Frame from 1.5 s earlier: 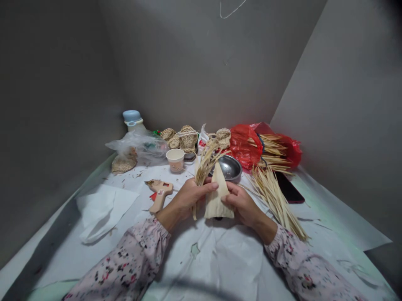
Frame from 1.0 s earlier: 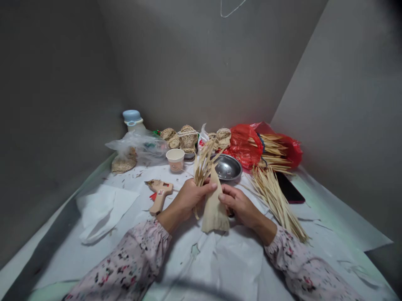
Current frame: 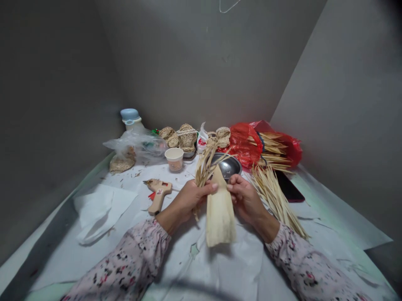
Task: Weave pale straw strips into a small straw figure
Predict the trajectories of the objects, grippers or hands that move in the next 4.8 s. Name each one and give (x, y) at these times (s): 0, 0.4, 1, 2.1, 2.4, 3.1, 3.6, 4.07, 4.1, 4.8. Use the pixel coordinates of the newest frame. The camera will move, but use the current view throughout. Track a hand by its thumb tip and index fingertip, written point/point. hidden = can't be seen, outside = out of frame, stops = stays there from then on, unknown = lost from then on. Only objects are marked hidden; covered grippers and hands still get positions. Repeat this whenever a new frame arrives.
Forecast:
wide pale corn husk: (220, 211) (216, 211) (214, 197) (228, 175) (226, 173) (225, 173) (227, 173) (243, 164) (248, 164) (225, 172)
bunch of pale straw strips: (203, 171) (207, 174) (196, 166) (206, 174) (209, 175) (208, 177) (208, 175) (190, 165) (189, 165) (207, 174)
left hand: (221, 188)/(219, 187) (221, 189)/(215, 189) (213, 179)/(208, 181) (221, 186)/(215, 192) (225, 192)/(219, 194) (224, 193)/(216, 196) (221, 188)/(215, 195) (203, 173)/(204, 179) (202, 172)/(202, 178) (219, 187)/(212, 195)
right hand: (228, 187)/(231, 184) (228, 181)/(227, 182) (226, 180)/(222, 182) (219, 193)/(215, 190) (220, 193)/(216, 192) (220, 194)/(216, 197) (222, 187)/(219, 192) (239, 175)/(241, 180) (240, 175)/(242, 180) (218, 192)/(215, 186)

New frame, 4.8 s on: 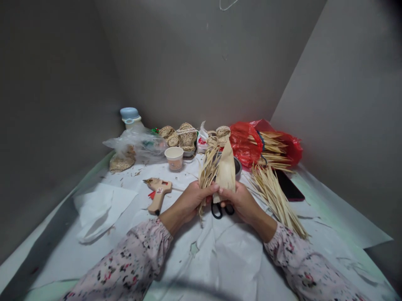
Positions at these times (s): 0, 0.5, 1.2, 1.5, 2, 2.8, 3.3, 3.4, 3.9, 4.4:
wide pale corn husk: (225, 171) (226, 173) (226, 177) (225, 177) (227, 178) (258, 169) (226, 177) (225, 176) stops
bunch of pale straw strips: (208, 173) (210, 174) (210, 176) (209, 177) (210, 177) (189, 167) (210, 175) stops
left hand: (220, 186)/(212, 194) (222, 190)/(213, 196) (222, 192)/(214, 198) (222, 190)/(214, 196) (222, 192)/(217, 195) (199, 178)/(201, 175) (224, 191)/(220, 192) (224, 191)/(218, 193) (224, 191)/(215, 197) (222, 189)/(214, 195)
right hand: (219, 190)/(215, 185) (219, 191)/(216, 194) (220, 193)/(217, 199) (220, 192)/(216, 195) (222, 186)/(218, 189) (251, 169)/(246, 171) (221, 186)/(217, 183) (221, 185)/(217, 185) (219, 191)/(215, 191) (220, 191)/(216, 189)

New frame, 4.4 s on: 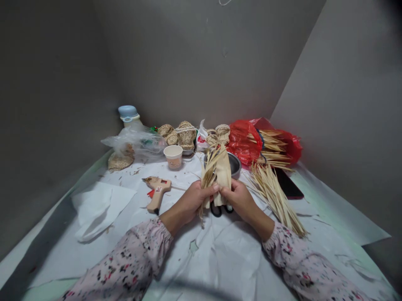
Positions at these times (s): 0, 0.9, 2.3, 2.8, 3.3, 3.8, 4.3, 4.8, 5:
wide pale corn husk: (223, 176) (237, 167) (223, 177) (222, 179) (224, 177) (240, 169) (227, 173) (221, 175) (221, 176)
bunch of pale straw strips: (209, 173) (191, 168) (208, 172) (210, 174) (209, 172) (186, 166) (203, 172) (205, 173) (207, 173)
left hand: (223, 187)/(214, 194) (203, 174)/(202, 174) (223, 187)/(221, 186) (224, 189)/(218, 193) (221, 185)/(216, 192) (199, 168)/(201, 168) (217, 179)/(212, 186) (223, 186)/(214, 190) (221, 187)/(214, 193)
right hand: (220, 189)/(216, 188) (237, 173)/(239, 180) (219, 186)/(214, 183) (220, 190)/(215, 189) (223, 182)/(218, 182) (243, 170)/(243, 173) (224, 180)/(219, 178) (220, 186)/(216, 186) (219, 188)/(216, 188)

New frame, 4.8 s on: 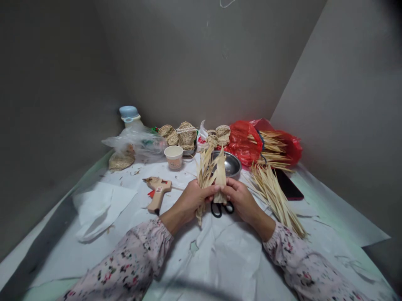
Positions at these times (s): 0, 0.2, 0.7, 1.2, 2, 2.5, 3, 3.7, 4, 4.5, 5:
wide pale corn husk: (220, 176) (220, 177) (221, 179) (221, 178) (252, 165) (222, 174) (219, 178) (219, 182) (220, 182) (226, 177) (257, 167)
bunch of pale straw strips: (205, 174) (207, 173) (210, 174) (209, 173) (184, 167) (203, 170) (207, 172) (209, 174) (210, 175) (198, 172) (176, 167)
left hand: (223, 187)/(214, 191) (221, 188)/(214, 194) (223, 189)/(215, 196) (223, 186)/(216, 194) (197, 168)/(195, 175) (219, 181)/(215, 188) (221, 186)/(212, 194) (222, 188)/(213, 196) (222, 187)/(213, 195) (213, 178)/(209, 183) (191, 166)/(189, 172)
right hand: (220, 186)/(216, 187) (219, 189)/(216, 189) (219, 190)/(216, 190) (221, 184)/(218, 187) (259, 168)/(258, 173) (222, 183)/(221, 180) (220, 186)/(217, 185) (218, 190)/(216, 191) (219, 190)/(218, 190) (230, 179)/(231, 184) (256, 167)/(257, 172)

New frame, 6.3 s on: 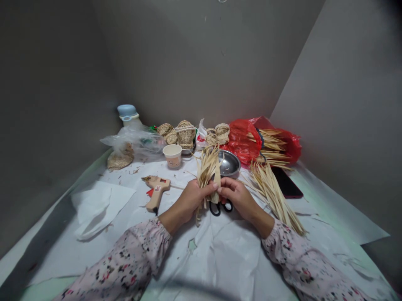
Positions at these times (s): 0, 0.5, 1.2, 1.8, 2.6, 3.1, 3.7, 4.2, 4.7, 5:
wide pale corn husk: (217, 180) (217, 180) (218, 189) (249, 162) hidden hidden hidden hidden hidden hidden
bunch of pale straw strips: (207, 172) (210, 172) (208, 172) (183, 166) (218, 174) (229, 178) (239, 175) (251, 170) (251, 176) (248, 173)
left hand: (220, 185)/(218, 190) (223, 187)/(220, 190) (220, 184)/(213, 192) (198, 167)/(199, 174) (231, 197)/(228, 192) (225, 209)/(236, 195) (231, 208)/(230, 200) (223, 202)/(229, 188) (209, 169)/(233, 180) (215, 174)/(228, 181)
right hand: (217, 189)/(216, 190) (217, 190)/(217, 192) (220, 182)/(220, 188) (251, 167)/(247, 169) (221, 182)/(214, 176) (212, 194)/(206, 192) (227, 174)/(217, 181) (230, 173)/(228, 175) (222, 183)/(221, 185) (227, 176)/(226, 179)

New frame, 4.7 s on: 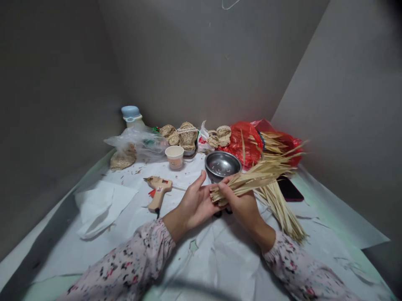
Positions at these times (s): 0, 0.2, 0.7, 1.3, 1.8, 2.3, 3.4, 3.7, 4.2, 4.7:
bunch of pale straw strips: (250, 179) (247, 175) (244, 173) (246, 177) (246, 177) (245, 175) (245, 174) (253, 174) (248, 177) (217, 186)
left hand: (209, 171)/(233, 182) (215, 176)/(228, 183) (220, 186)/(218, 191) (210, 174)/(221, 182) (210, 174)/(226, 180) (218, 192)/(219, 187) (220, 192)/(223, 192) (215, 181)/(220, 180) (213, 174)/(234, 179) (232, 201)/(236, 196)
right hand: (222, 185)/(221, 187) (227, 178)/(226, 181) (224, 178)/(225, 183) (225, 180)/(224, 181) (221, 182)/(220, 182) (227, 175)/(229, 177) (228, 174)/(228, 183) (229, 175)/(229, 181) (216, 187)/(214, 189) (211, 217)/(206, 212)

